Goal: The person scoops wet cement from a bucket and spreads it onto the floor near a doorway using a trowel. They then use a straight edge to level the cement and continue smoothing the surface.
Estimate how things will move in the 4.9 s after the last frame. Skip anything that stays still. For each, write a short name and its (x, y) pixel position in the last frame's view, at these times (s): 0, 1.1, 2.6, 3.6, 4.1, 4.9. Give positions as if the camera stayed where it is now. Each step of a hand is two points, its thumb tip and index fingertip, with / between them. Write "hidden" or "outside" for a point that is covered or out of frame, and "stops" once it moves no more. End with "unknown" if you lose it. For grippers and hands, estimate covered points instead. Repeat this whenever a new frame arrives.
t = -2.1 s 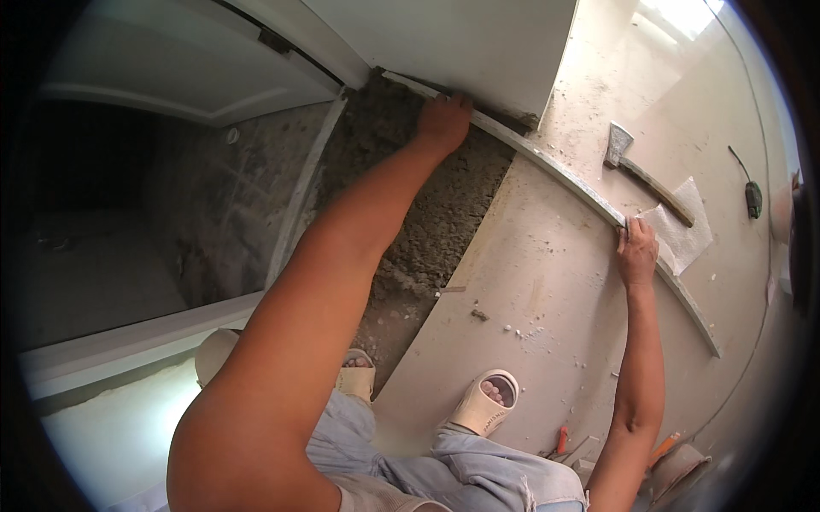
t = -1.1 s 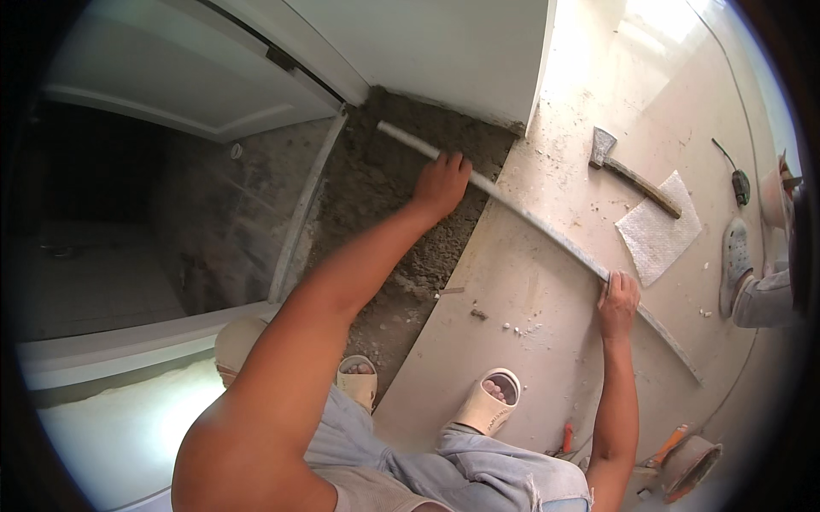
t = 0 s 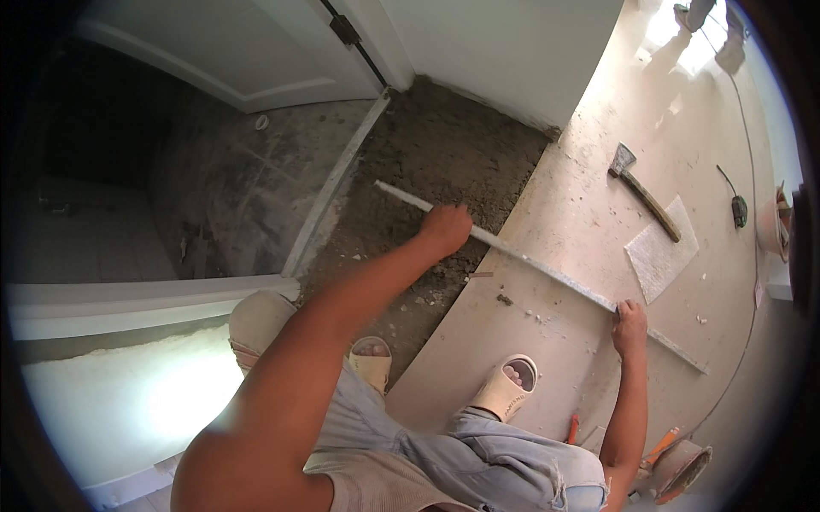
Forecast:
long metal straight edge: (546, 270) (550, 251) (648, 287) stops
wooden-handled trowel: hidden hidden hidden (462, 459) (462, 459) (590, 324)
left hand: (457, 227)/(455, 225) (472, 195)/(470, 187) (519, 446)/(529, 399) (456, 270)/(461, 258) (447, 289)/(452, 278) (431, 343)/(442, 318)
right hand: (621, 320)/(619, 310) (614, 309)/(618, 305) (563, 470)/(566, 476) outside (400, 450)/(405, 460) (597, 351)/(603, 347)

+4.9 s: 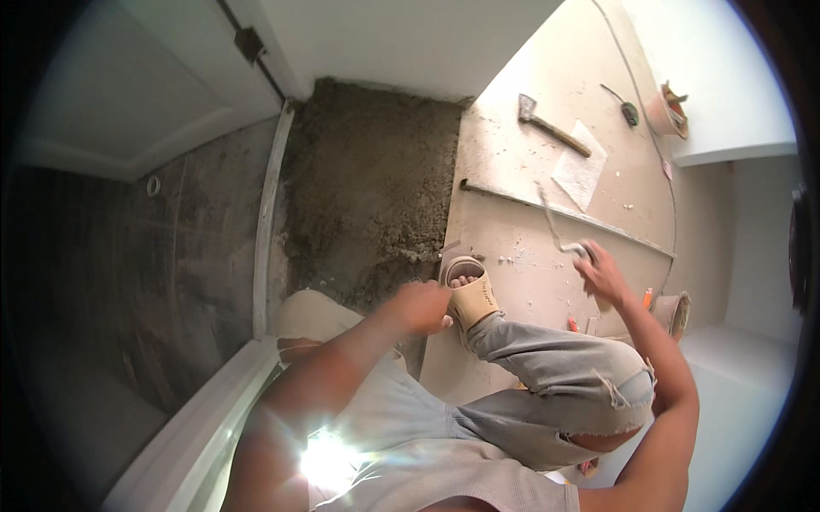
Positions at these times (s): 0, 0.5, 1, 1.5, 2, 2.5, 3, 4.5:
wooden-handled trowel: (564, 246) (504, 196) (498, 211) (473, 204) (464, 211) (455, 183) (369, 184) (377, 183)
left hand: (447, 322)/(440, 298) (402, 347)/(380, 320) (423, 350)/(406, 319) (422, 351)/(403, 323) (426, 351)/(406, 328) (427, 351)/(406, 330) (438, 351)/(422, 331) (263, 277)/(267, 228)
right hand: (575, 263)/(576, 257) (514, 206)/(518, 210) (520, 219)/(517, 217) (498, 205)/(489, 205) (482, 217)/(480, 209) (467, 180)/(468, 175) (384, 185)/(386, 175) (404, 182)/(389, 173)

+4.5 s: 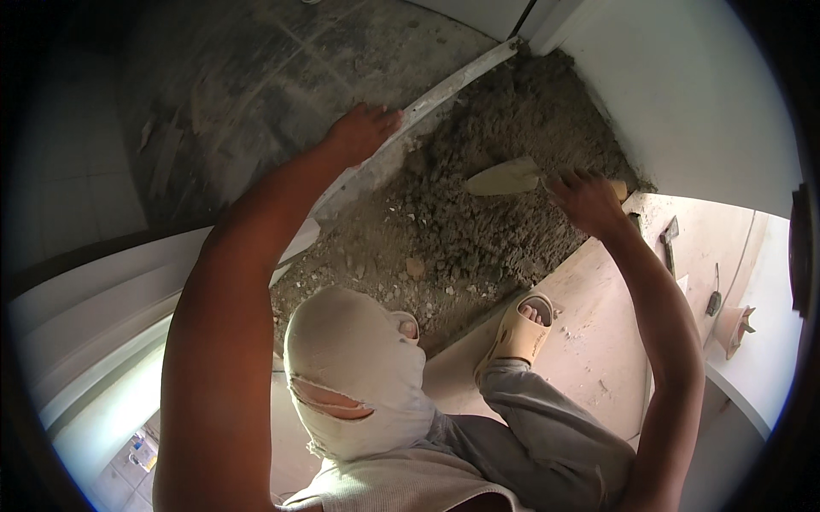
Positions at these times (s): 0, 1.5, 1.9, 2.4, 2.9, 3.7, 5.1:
wooden-handled trowel: (533, 178) (539, 138) (551, 127) (541, 126) (543, 89) (585, 92) (528, 150)
left hand: (352, 161)/(397, 123) (353, 170)/(396, 126) (347, 163)/(388, 125) (349, 161)/(390, 126) (348, 155)/(388, 127) (345, 162)/(386, 127) (348, 145)/(382, 129)
right hand: (557, 200)/(553, 182) (553, 156)/(552, 145) (559, 142)/(560, 130) (551, 144)/(551, 137) (551, 111)/(554, 108) (587, 116)/(587, 107) (537, 181)/(542, 165)

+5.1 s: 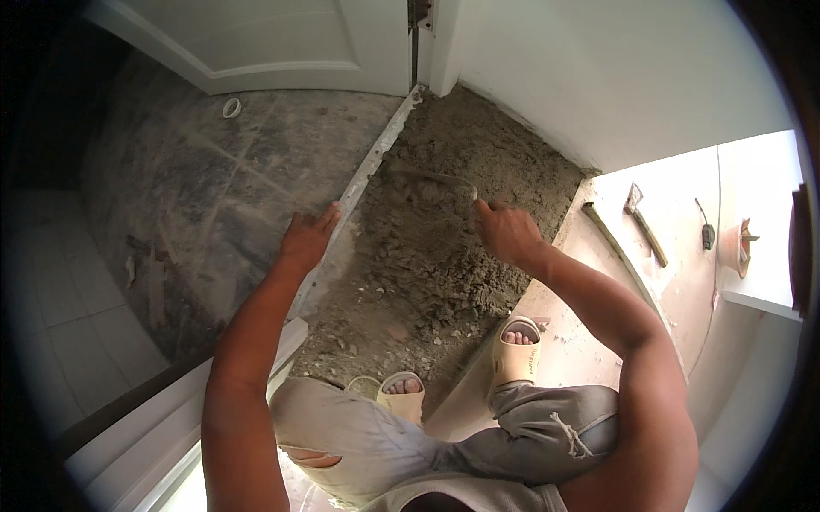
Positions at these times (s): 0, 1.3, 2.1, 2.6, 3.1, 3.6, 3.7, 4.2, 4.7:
wooden-handled trowel: (466, 189) (461, 178) (430, 212) (461, 148) (461, 202) (450, 253) (436, 264) (430, 218) (419, 220)
left hand: (310, 239)/(334, 214) (314, 249)/(341, 209) (314, 243)/(343, 209) (311, 242)/(338, 211) (315, 245)/(340, 209) (319, 254)/(344, 206) (319, 253)/(344, 206) (315, 244)/(346, 206) (311, 248)/(343, 208)
right hand: (484, 216)/(484, 197) (478, 194)/(482, 182) (441, 212)/(448, 203) (476, 159)/(480, 150) (465, 191)/(472, 207) (460, 248)/(460, 264) (448, 261)/(448, 272) (443, 224)/(448, 211) (423, 217)/(441, 227)

